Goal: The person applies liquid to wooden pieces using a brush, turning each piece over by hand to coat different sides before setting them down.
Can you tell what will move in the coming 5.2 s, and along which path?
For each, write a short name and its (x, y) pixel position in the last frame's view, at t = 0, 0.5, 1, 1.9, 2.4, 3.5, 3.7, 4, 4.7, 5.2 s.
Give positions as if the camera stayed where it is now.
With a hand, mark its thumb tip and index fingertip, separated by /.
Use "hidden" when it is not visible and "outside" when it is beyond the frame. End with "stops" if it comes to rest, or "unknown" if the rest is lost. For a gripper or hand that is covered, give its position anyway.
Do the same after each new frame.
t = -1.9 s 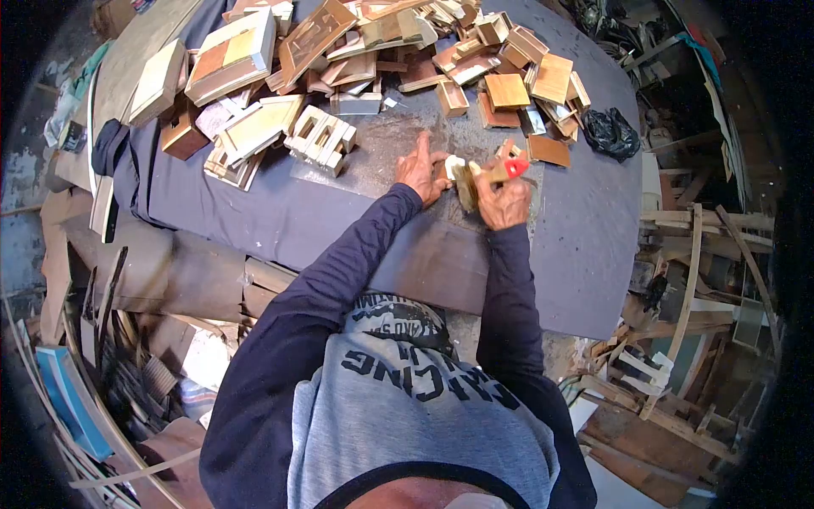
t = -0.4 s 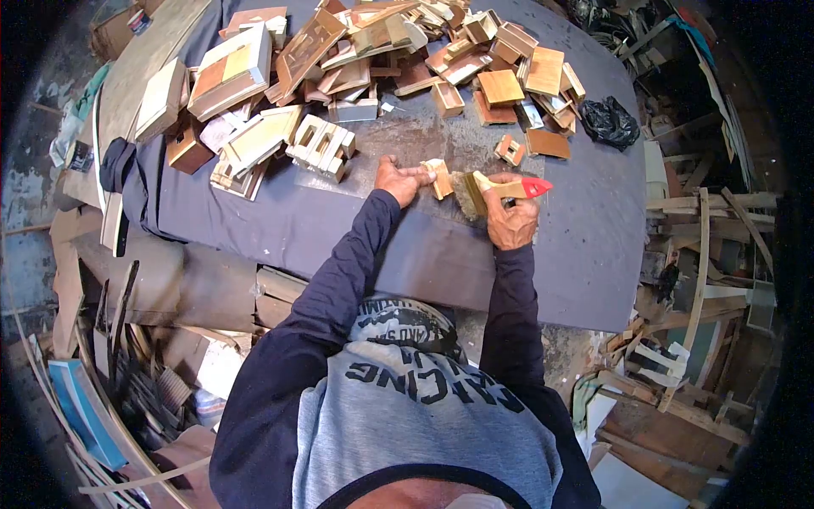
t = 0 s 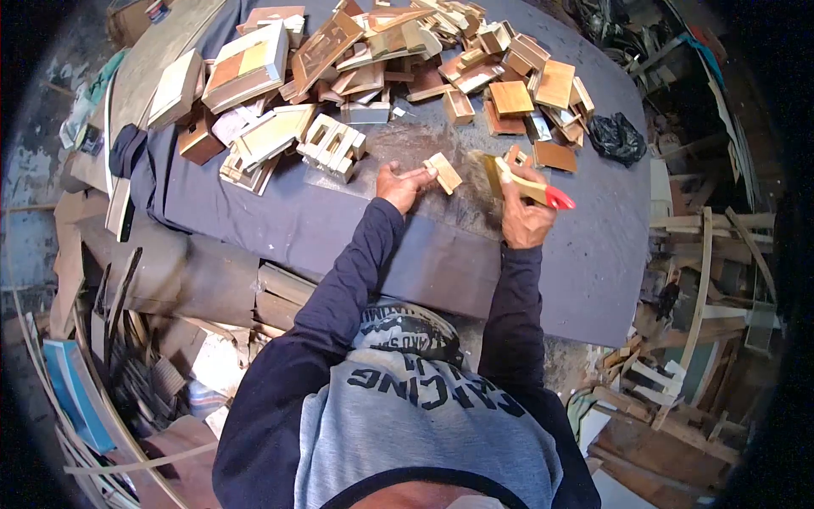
paintbrush with red-tipped handle: (520, 186) (525, 201) (553, 214) (525, 224) (563, 220) (574, 211) (571, 213) (554, 222) (535, 206) (510, 198)
small wooden box with white end: (443, 173) (447, 172) (446, 172) (437, 181) (451, 202) (450, 182) (442, 177) (450, 180) (432, 175) (427, 179)
left hand: (434, 173)/(396, 164) (443, 177)/(397, 170) (424, 178)/(438, 177) (421, 188)/(426, 177) (433, 213)/(423, 166) (429, 191)/(442, 172) (416, 189)/(433, 170) (422, 188)/(442, 175) (415, 182)/(420, 176) (410, 181)/(417, 190)
right hand: (506, 176)/(513, 171) (511, 196)/(518, 190) (550, 208)/(554, 200) (510, 222)/(516, 215) (551, 217)/(556, 207) (564, 202)/(572, 195) (558, 208)/(565, 199) (536, 218)/(544, 207) (520, 202)/(526, 191) (498, 197)/(500, 189)

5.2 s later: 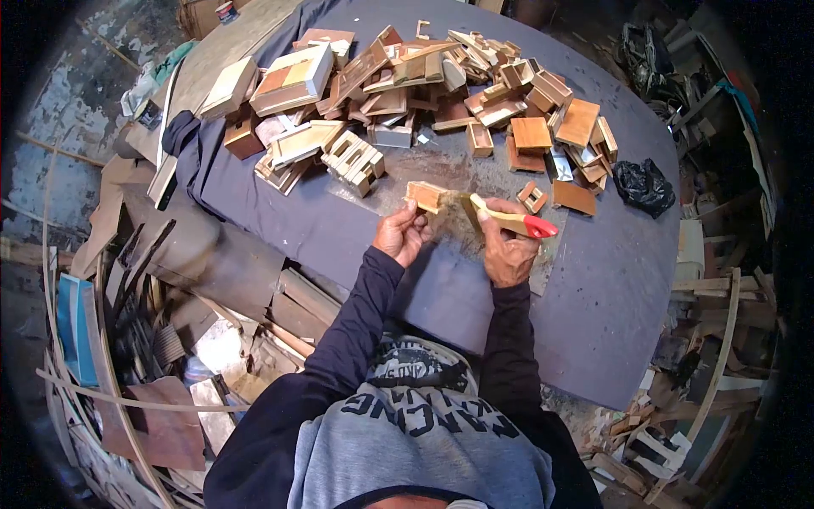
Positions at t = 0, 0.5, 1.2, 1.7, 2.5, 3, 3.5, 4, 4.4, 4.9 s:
paintbrush with red-tipped handle: (496, 218) (480, 230) (515, 229) (505, 216) (581, 264) (604, 287) (595, 289) (597, 288) (589, 296) (589, 297)
small wooden box with white end: (426, 197) (429, 200) (440, 205) (461, 213) (476, 173) (491, 149) (495, 129) (494, 122) (510, 110) (514, 104)
left hand: (409, 196)/(416, 206) (421, 203)/(396, 205) (442, 222)/(401, 184) (449, 229)/(427, 179) (477, 187)/(442, 145) (495, 162)/(466, 123) (496, 140)/(481, 102) (498, 133)/(483, 108) (509, 122)/(495, 104) (517, 115)/(500, 99)
right hand: (483, 215)/(487, 208) (472, 228)/(478, 221) (503, 227)/(508, 216) (496, 217)/(501, 208) (571, 256)/(575, 253) (598, 279)/(601, 279) (591, 283)/(594, 282) (592, 283)/(596, 282) (584, 291)/(587, 289) (584, 294)/(588, 291)

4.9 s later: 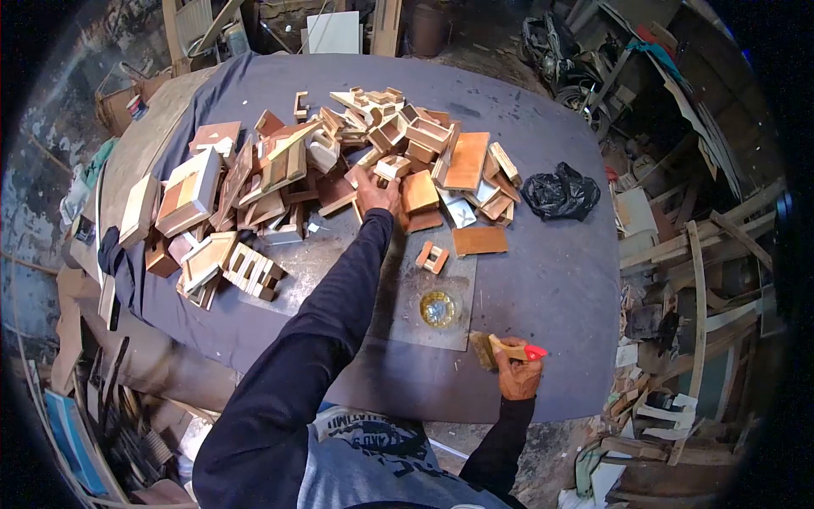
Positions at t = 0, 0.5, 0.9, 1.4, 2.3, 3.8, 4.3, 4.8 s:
paintbrush with red-tipped handle: (505, 350) (505, 350) (516, 330) (479, 335) (396, 343) (392, 328) (400, 317) (384, 327)
left hand: (395, 178)/(375, 166) (384, 198)/(371, 181) (364, 256)/(362, 235) (137, 353)/(213, 328) (84, 412)/(133, 429) (98, 450)/(139, 452) (210, 221)/(202, 226) (222, 207)/(231, 209)
right hand: (498, 349)/(503, 344) (497, 348)/(503, 344) (504, 327)/(507, 321) (430, 320)/(439, 314) (380, 339)/(389, 331) (381, 326)/(389, 319) (400, 310)/(405, 305) (386, 320)/(391, 313)

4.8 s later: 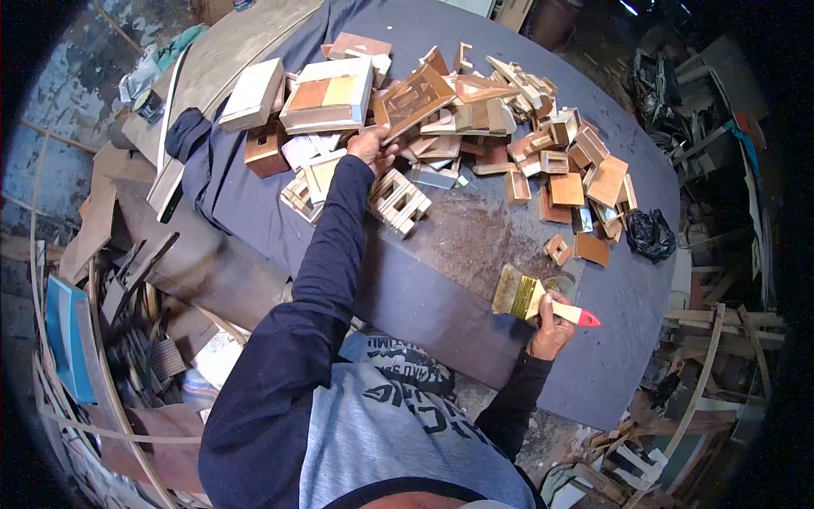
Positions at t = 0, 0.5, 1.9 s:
paintbrush with red-tipped handle: (542, 303) (543, 297) (551, 333)
shallow brown wooden tray: (413, 102) (416, 100) (479, 264)
left hand: (386, 125)/(389, 131) (393, 120)/(398, 117) (434, 261)/(449, 236)
right hand: (548, 297)/(550, 293) (558, 294)/(566, 286) (567, 335)/(569, 330)

